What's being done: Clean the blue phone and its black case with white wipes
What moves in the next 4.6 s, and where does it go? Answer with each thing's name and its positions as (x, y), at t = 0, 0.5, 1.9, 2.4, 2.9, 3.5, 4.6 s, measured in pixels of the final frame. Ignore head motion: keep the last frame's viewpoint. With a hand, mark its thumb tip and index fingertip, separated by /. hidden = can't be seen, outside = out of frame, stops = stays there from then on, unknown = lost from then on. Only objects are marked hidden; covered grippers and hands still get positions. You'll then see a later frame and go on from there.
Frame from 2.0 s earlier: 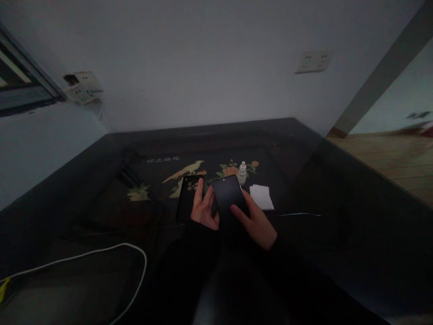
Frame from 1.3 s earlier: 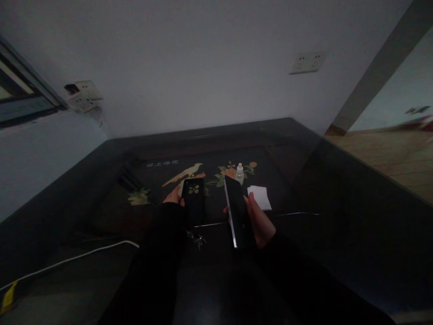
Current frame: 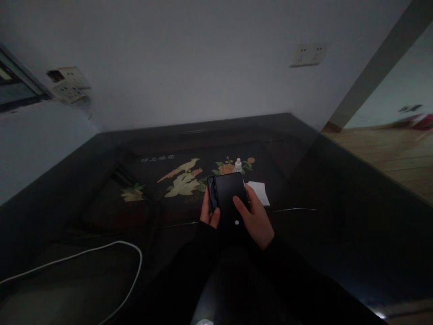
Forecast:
blue smartphone: (231, 206) (228, 205) (216, 202) (218, 203) (234, 219) (234, 220) (217, 206)
black phone case: (212, 203) (211, 202) (216, 203) (218, 205) (234, 220) (234, 222) (217, 207)
left hand: (222, 205)/(207, 189) (225, 206)/(207, 188) (213, 200)/(201, 184) (216, 202)/(203, 184) (231, 218)/(228, 192) (232, 219)/(228, 193) (217, 202)/(202, 187)
right hand: (236, 196)/(235, 183) (231, 202)/(235, 182) (226, 225)/(224, 229) (225, 228)/(225, 232) (252, 189)/(243, 186) (250, 192)/(242, 189) (229, 216)/(229, 196)

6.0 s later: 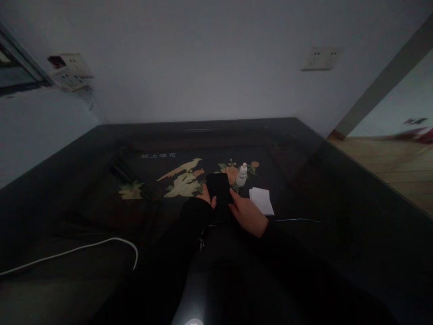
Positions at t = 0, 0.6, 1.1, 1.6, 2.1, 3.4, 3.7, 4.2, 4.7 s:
white wipes: (262, 200) (258, 203) (244, 206) (255, 194) stops
left hand: (213, 197)/(203, 184) (210, 202)/(211, 187) (209, 206)/(215, 189) (201, 204)/(203, 186) (201, 203)/(203, 185) (200, 197)/(201, 186) (219, 222)/(205, 191) stops
right hand: (230, 206)/(229, 190) (260, 211)/(253, 201) (244, 215)/(236, 204) (245, 183)/(245, 173) (251, 180)/(251, 171) (252, 197)/(243, 192) (237, 203)/(231, 192) stops

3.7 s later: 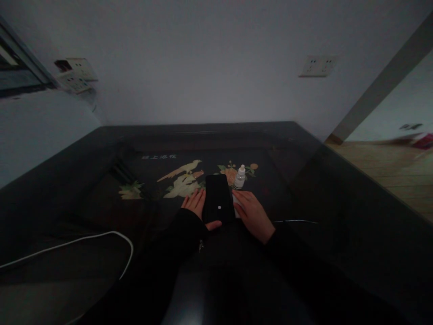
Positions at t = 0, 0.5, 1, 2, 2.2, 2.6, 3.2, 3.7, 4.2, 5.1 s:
left hand: (217, 222)/(204, 191) (218, 224)/(206, 190) (218, 223)/(205, 191) (216, 224)/(206, 192) (216, 224)/(205, 191) (216, 224)/(206, 191) (216, 224)/(206, 191) (216, 224)/(206, 191) (213, 208)/(207, 190) (192, 195)/(197, 184)
right hand: (235, 203)/(230, 192) (235, 201)/(229, 191) (235, 202)/(228, 190) (235, 202)/(229, 190) (235, 202)/(229, 189) (235, 202)/(229, 190) (235, 203)/(229, 190) (234, 202)/(229, 190) (229, 205)/(228, 197) (254, 195)/(242, 192)

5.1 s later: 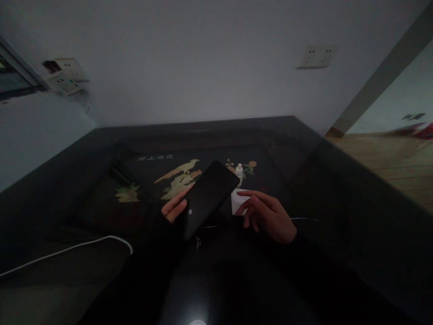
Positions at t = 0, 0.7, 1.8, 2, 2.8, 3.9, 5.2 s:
blue smartphone: (208, 196) (213, 214) (211, 216) (211, 216) (214, 223) (216, 224) (223, 244)
black phone case: (208, 197) (213, 214) (212, 216) (212, 216) (214, 224) (216, 225) (216, 234)
left hand: (188, 199)/(192, 186) (192, 199)/(192, 201) unknown
right hand: (251, 197)/(239, 193) (240, 225)/(232, 206) (240, 234)/(233, 207) (240, 236)/(232, 207) (247, 221)/(232, 212) (249, 223)/(231, 210) (245, 214)/(239, 195)

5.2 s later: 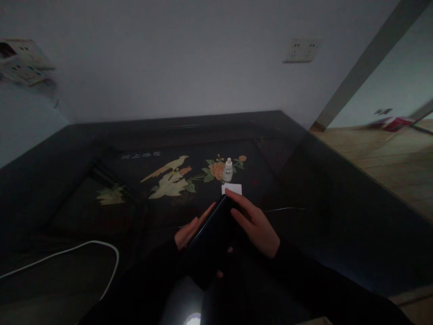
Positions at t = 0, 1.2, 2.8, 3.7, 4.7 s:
blue smartphone: (212, 240) (228, 222) (225, 229) (198, 206) hidden
black phone case: (205, 230) (220, 222) (170, 242) (164, 213) (168, 213)
left hand: (197, 213)/(213, 204) (220, 244)/(215, 207) (198, 245)/(176, 205) (166, 196)/(158, 182) (161, 199)/(160, 185)
right hand: (234, 208)/(228, 190) (235, 217)/(239, 196) (211, 252)/(210, 228) (175, 181)/(186, 176) (187, 178)/(195, 172)

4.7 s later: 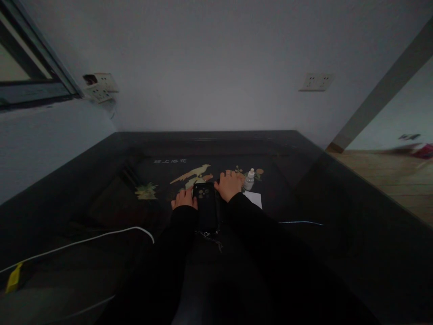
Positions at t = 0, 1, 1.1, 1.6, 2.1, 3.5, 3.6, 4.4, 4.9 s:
black phone case: (206, 207) (216, 201) stops
small white bottle cap: (252, 171) (252, 171) (252, 171) (252, 171) (252, 171) (252, 171) (252, 170) (266, 175) (260, 183)
left hand: (195, 197)/(193, 186) (200, 199)/(199, 187) (200, 198)/(199, 187) (221, 201)/(226, 192) (249, 185)/(245, 174) (257, 183)/(250, 176) stops
right hand: (216, 182)/(223, 178) (275, 195)/(269, 197) (273, 195)/(268, 197) (276, 195)/(273, 199) (275, 195)/(273, 197) (254, 171)/(254, 171) (255, 171)/(254, 171) (271, 171)/(270, 172) (264, 179)/(264, 181)

